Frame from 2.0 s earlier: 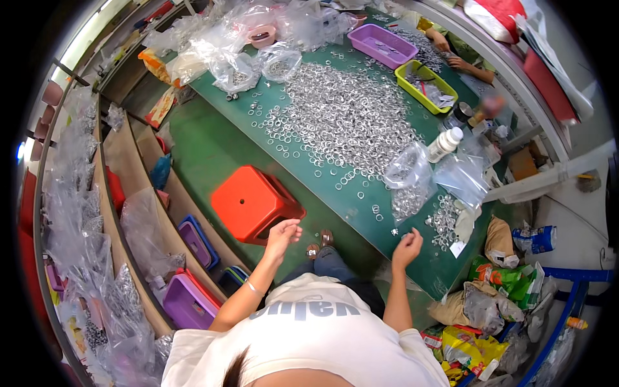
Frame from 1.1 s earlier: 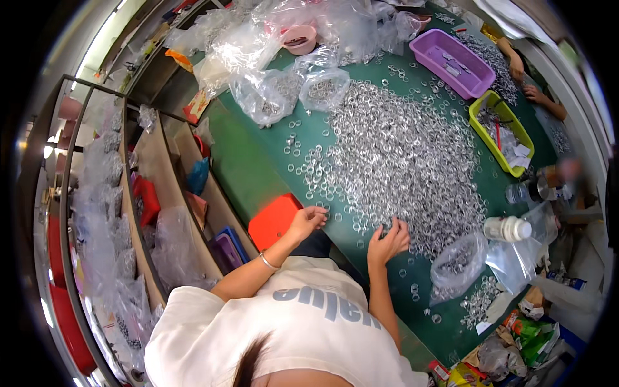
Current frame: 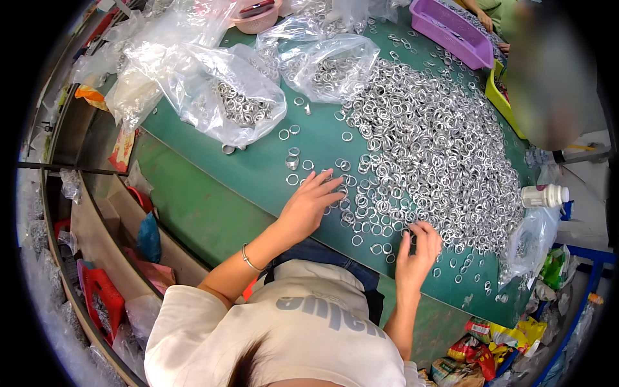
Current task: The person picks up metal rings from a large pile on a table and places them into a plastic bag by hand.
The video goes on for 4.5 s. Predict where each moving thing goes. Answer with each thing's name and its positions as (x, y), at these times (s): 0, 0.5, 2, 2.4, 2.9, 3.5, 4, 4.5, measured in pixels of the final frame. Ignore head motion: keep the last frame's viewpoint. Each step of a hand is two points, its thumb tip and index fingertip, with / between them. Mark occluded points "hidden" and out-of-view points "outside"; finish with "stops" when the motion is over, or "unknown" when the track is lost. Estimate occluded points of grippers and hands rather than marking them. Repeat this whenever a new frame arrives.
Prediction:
left hand: (324, 203)/(343, 192) (334, 211)/(344, 200) (342, 225)/(346, 215) (343, 218)/(347, 213) (341, 181)/(340, 171) (200, 33)/(187, 23) outside (211, 1)/(210, 3)
right hand: (407, 235)/(413, 227) (391, 210)/(393, 203) (366, 225)/(367, 215) (362, 221)/(367, 214) (381, 214)/(382, 210) (380, 227)/(387, 218) (380, 223)/(389, 214) (385, 221)/(394, 213)

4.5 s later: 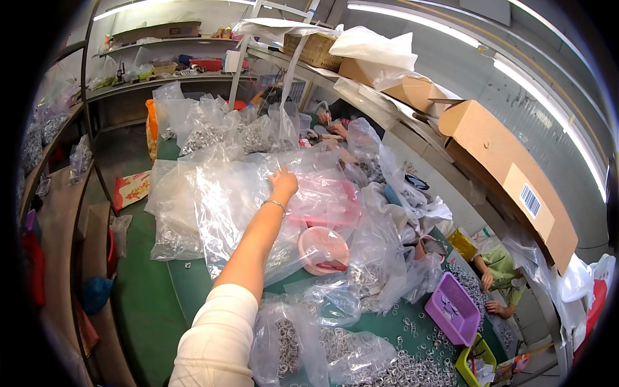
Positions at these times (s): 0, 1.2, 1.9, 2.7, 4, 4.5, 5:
clear plastic bag: (305, 174) (330, 124) (339, 135) outside outside outside outside
left hand: (292, 184)/(290, 182) (304, 125)/(317, 96) (269, 131)/(276, 120) outside outside outside outside

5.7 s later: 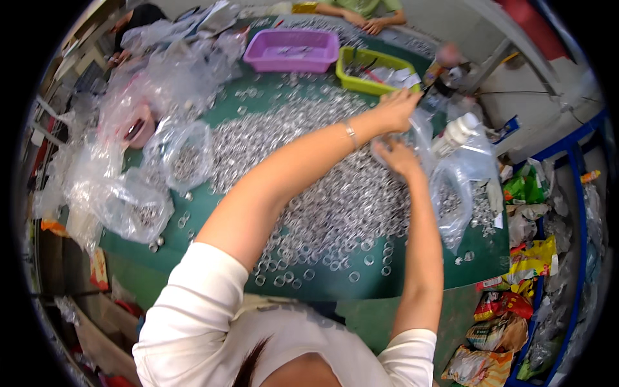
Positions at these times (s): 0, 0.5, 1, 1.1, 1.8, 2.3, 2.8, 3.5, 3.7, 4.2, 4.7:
clear plastic bag: (411, 138) (394, 125) stops
handful of metal rings: hidden hidden hidden hidden hidden hidden (359, 272) (367, 271) (359, 272) (348, 267) (410, 281)
left hand: (404, 123)/(419, 94) (279, 219)/(287, 191) (266, 282)/(268, 270) (273, 286)/(276, 273) (290, 287)/(297, 275) (260, 272)/(271, 263) (307, 268)/(308, 259) (295, 265)/(301, 256) (309, 254)/(312, 243) (302, 239)/(301, 236) (314, 255)/(322, 245)
right hand: (374, 146)/(382, 136) (344, 221)/(343, 207) (316, 282)/(321, 276) (315, 277)/(320, 273) (301, 286)/(302, 283) (316, 263)/(320, 260) (352, 264)/(354, 266) (362, 261)/(359, 265) (359, 258)/(360, 269) (338, 260)/(343, 261) (424, 267)/(414, 278)

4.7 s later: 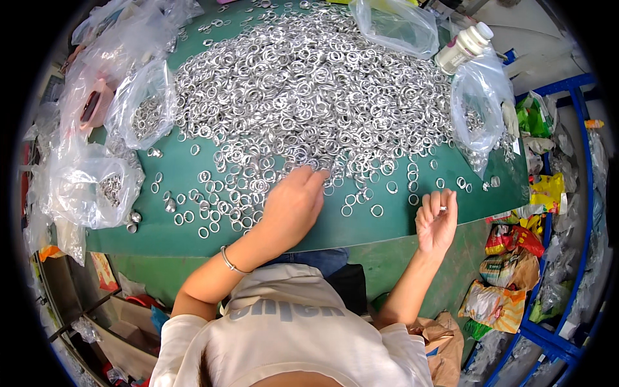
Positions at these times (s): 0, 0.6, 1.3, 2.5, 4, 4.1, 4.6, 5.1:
handful of metal rings: (440, 210) (436, 204) (450, 199) (323, 262) hidden hidden hidden hidden
left hand: (319, 190)/(327, 175) (363, 206)/(370, 195) (402, 169)/(401, 167) (318, 232)/(340, 244) (266, 195)/(257, 193) (251, 199)/(244, 199) (206, 208)/(209, 196) (246, 226)/(243, 220)
right hand: (455, 191)/(445, 205) (421, 188)/(422, 193) (448, 179)/(444, 181) (319, 251)/(323, 249) (319, 213)/(319, 210) (317, 207)/(316, 198) (323, 198)/(320, 193) (284, 215)/(282, 208)

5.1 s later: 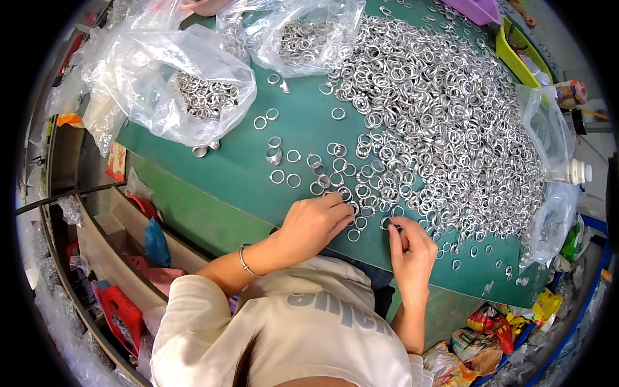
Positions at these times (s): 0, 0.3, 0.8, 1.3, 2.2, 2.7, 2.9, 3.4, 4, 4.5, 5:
handful of metal rings: hidden (300, 224) (316, 212) hidden hidden hidden hidden hidden (338, 224) (340, 231) (286, 179)
left hand: (348, 220)/(349, 213) (314, 208)/(313, 218) (333, 198)/(339, 203) (340, 204)/(341, 194) (314, 216)/(315, 205) (318, 183)/(321, 165) (314, 178)/(317, 167) (340, 161)/(343, 150) (350, 207)/(365, 204) (346, 201)/(360, 214) (292, 194)/(295, 185)
right hand: (389, 229)/(393, 223) (396, 207)/(396, 198) (371, 206)/(373, 200) (368, 201)/(373, 200) (350, 210)/(352, 197) (371, 162)/(376, 161) (362, 164)/(369, 161) (420, 159)/(415, 163) (404, 190)/(393, 184) (384, 209)/(384, 198) (324, 214)/(325, 210)

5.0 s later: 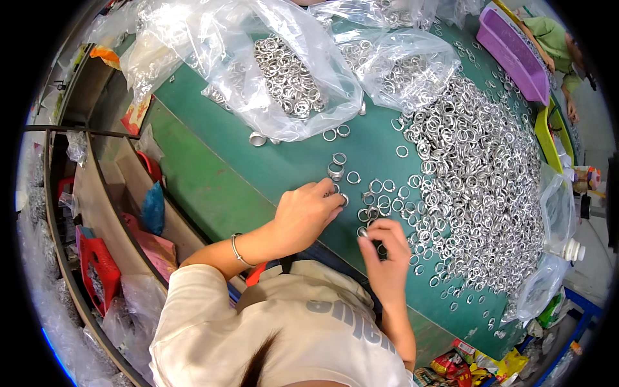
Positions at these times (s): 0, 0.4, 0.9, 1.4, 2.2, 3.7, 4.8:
handful of metal rings: (334, 194) (363, 268) (420, 261) (445, 268) (443, 275) (554, 216) hidden
left hand: (335, 210)/(341, 203) (376, 252)/(381, 259) (424, 247)/(432, 246) (451, 262)/(462, 260) (375, 211)/(383, 205) (396, 245)/(406, 240) (403, 237)/(429, 229)
right hand: (362, 238)/(366, 234) (402, 247)/(393, 253) (426, 262)/(439, 243) (459, 254)/(457, 239) (456, 252)/(451, 247) (568, 222)/(561, 208) (391, 262)/(419, 236)

